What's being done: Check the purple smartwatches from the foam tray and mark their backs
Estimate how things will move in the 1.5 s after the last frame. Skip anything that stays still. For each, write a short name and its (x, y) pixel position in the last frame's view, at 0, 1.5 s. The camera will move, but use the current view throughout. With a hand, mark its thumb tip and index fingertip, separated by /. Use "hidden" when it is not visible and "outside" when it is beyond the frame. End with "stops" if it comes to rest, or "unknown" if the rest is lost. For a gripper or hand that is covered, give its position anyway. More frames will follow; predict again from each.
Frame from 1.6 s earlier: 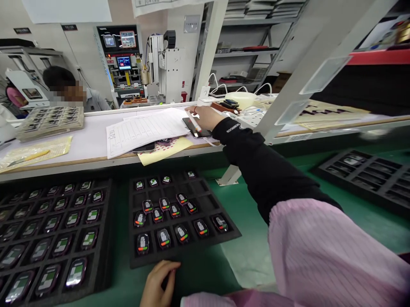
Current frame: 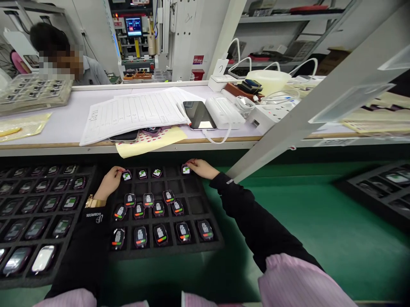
purple smartwatch: (126, 176) (140, 185)
purple smartwatch: (186, 170) (167, 178)
left hand: (120, 171)/(124, 172) (138, 185)/(142, 170)
right hand: (187, 163)/(183, 166) (161, 181)/(159, 166)

